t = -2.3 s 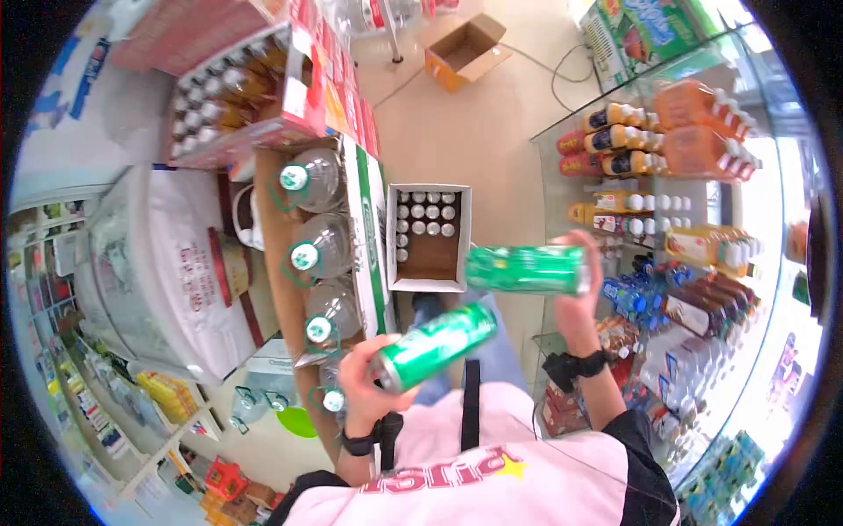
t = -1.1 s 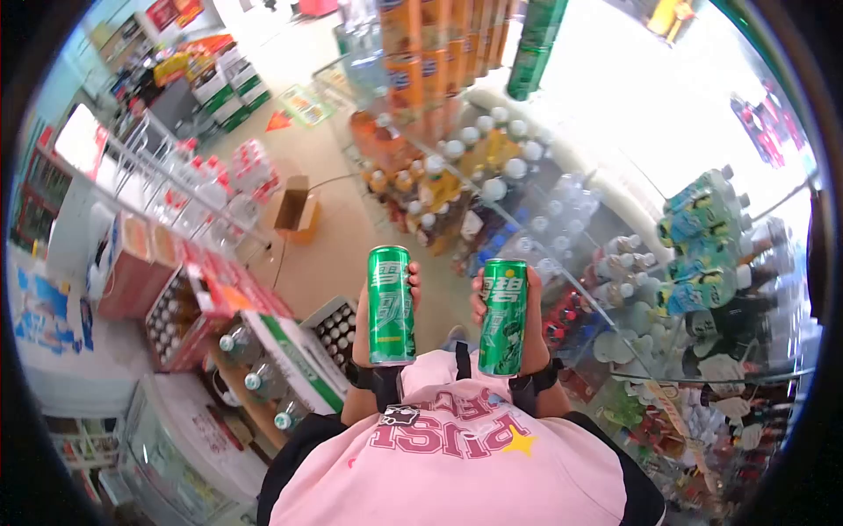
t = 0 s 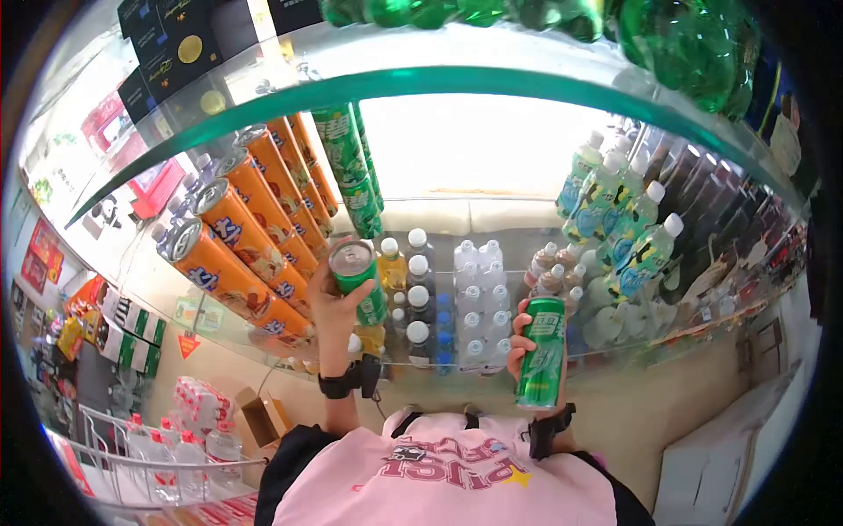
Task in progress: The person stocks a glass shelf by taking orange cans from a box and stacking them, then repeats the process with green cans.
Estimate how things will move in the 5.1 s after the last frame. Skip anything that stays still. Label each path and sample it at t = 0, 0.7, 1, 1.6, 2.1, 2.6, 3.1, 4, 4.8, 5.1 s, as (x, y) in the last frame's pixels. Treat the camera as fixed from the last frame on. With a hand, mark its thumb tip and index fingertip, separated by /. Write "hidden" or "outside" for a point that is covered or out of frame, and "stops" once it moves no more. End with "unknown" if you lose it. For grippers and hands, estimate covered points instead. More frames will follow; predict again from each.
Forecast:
green Sprite can: (360, 281) (354, 288) (343, 290) (355, 294) (357, 298) (356, 297) (355, 299) (355, 303) (352, 302) (355, 294)
green Sprite can: (541, 352) (412, 268) (355, 238) (329, 216) (314, 227) (310, 225) (329, 219) (318, 229) (351, 217) (352, 210)
left hand: (372, 281)/(348, 243) (362, 299)/(340, 251) (369, 301)/(327, 260) (364, 300)/(341, 262) (356, 297)/(340, 266) (348, 296)/(336, 259) (347, 296)/(336, 261) (349, 296)/(337, 262) (365, 318)/(345, 290) (364, 315)/(346, 286)
right hand: (564, 313)/(523, 302) (461, 216)/(407, 212) (370, 194)/(349, 194) (306, 200)/(336, 155) (289, 213)/(314, 162) (282, 218)/(315, 163) (316, 217)/(314, 182) (322, 217)/(293, 187) (342, 304)/(350, 233) (345, 293)/(355, 245)

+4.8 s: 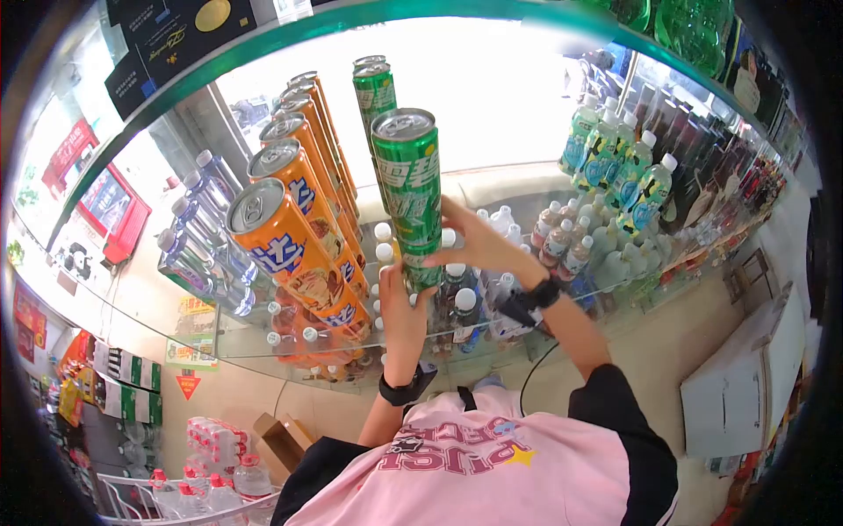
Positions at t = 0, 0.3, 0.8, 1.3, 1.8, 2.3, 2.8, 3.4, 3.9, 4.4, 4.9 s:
green Sprite can: (423, 270) (421, 263) (405, 231) (409, 238) (406, 230) stops
green Sprite can: (410, 183) (405, 178) (389, 141) (403, 157) (388, 152) (377, 166) (367, 165) (365, 167) (369, 165) (378, 163) (384, 158)
left hand: (430, 289)/(404, 263) (425, 287)/(402, 260) (423, 267)/(388, 240) (428, 256)/(391, 238) (418, 246)/(387, 231) (419, 249)/(390, 233) (422, 248)/(395, 229) (420, 246)/(391, 230) stops
right hand: (426, 268)/(415, 196) (421, 259)/(419, 210) (400, 218)/(406, 182) (398, 205)/(413, 159) (385, 201)/(395, 157) (405, 104)/(413, 54) (385, 101)/(394, 57) (378, 100)/(396, 56) (380, 117)/(394, 59) (382, 128)/(390, 55) (401, 161)/(410, 105)

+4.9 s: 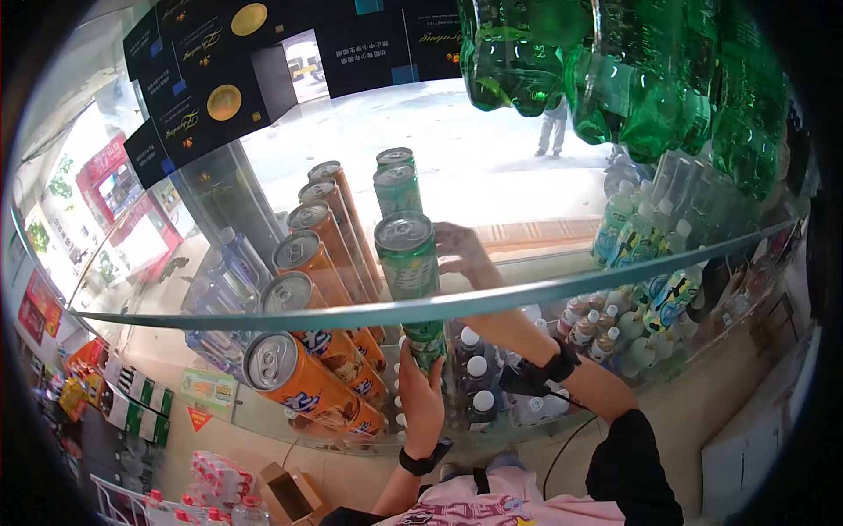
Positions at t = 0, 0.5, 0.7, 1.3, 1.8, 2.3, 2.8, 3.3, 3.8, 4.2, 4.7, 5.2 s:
green Sprite can: (425, 343) (427, 345) (427, 343) (426, 338) (427, 335) (424, 328) (422, 322) stops
green Sprite can: (410, 264) (411, 269) (412, 272) (411, 265) (411, 260) (408, 253) (409, 243) stops
left hand: (437, 361)/(408, 344) (435, 363)/(407, 351) (439, 365)/(411, 352) (435, 367)/(411, 347) (434, 367)/(409, 340) (436, 367)/(414, 339) (433, 365)/(418, 341) (435, 366)/(425, 341) (438, 368)/(428, 350) (438, 369)/(428, 356) (439, 370)/(444, 342) (442, 368)/(428, 344)
right hand: (422, 300)/(434, 235) (412, 341)/(426, 286) (412, 346)/(426, 291) (414, 345)/(432, 303) (412, 337)/(429, 295) (410, 329)/(430, 288) (407, 323)/(432, 283) (416, 333)/(434, 282) (431, 336)/(434, 292) (423, 332)/(438, 300) (401, 282)/(433, 228) (407, 269)/(422, 235)

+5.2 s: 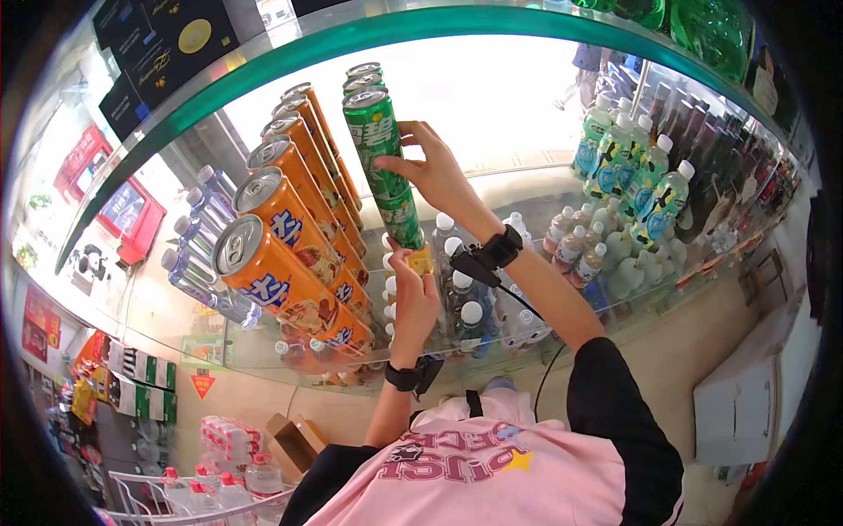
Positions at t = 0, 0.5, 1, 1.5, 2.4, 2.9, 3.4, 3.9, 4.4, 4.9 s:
green Sprite can: hidden hidden hidden hidden (471, 495) (471, 495) (471, 495) (472, 495) (453, 498) outside
green Sprite can: hidden hidden hidden hidden (459, 495) (459, 495) (459, 495) (459, 494) (430, 495) (463, 515)
left hand: (424, 274)/(408, 249) (423, 274)/(407, 256) (426, 273)/(410, 256) (428, 314)/(412, 303) (535, 510)/(533, 506) (497, 509)/(499, 508) (480, 474)/(490, 488) (467, 491)/(475, 499) (460, 491)/(458, 501) outside
right hand: (377, 162)/(392, 132) (386, 216)/(410, 184) (393, 230)/(421, 179) (464, 291)/(455, 264) (504, 390)/(504, 386) (473, 465)/(472, 463) (457, 494)/(453, 496) (461, 490)/(452, 496) (436, 497)/(420, 493) (461, 508)/(429, 497)

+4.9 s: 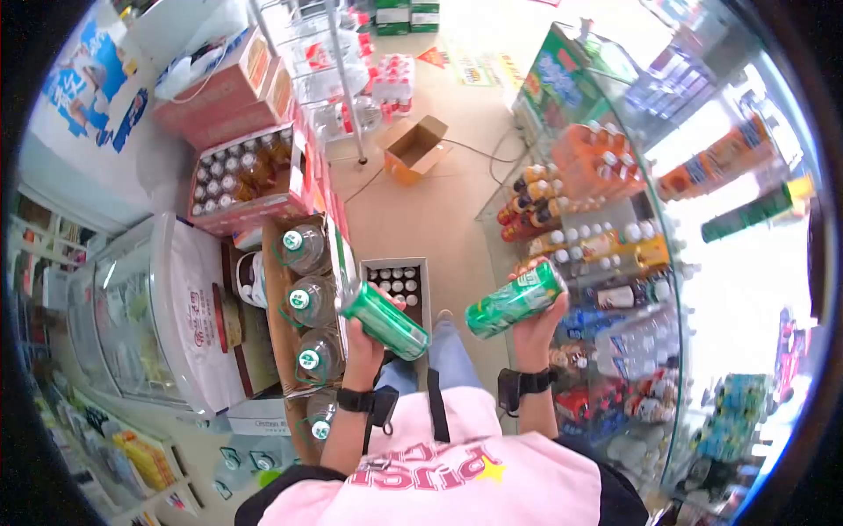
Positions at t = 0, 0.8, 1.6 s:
green Sprite can: (386, 321) (677, 301) (733, 254)
green Sprite can: (515, 300) (710, 399) (735, 359)
left hand: (358, 314)/(375, 287) (663, 249)/(681, 264) (728, 266)/(732, 231)
right hand: (559, 291)/(542, 258) (738, 415)/(737, 364) (758, 376)/(753, 346)

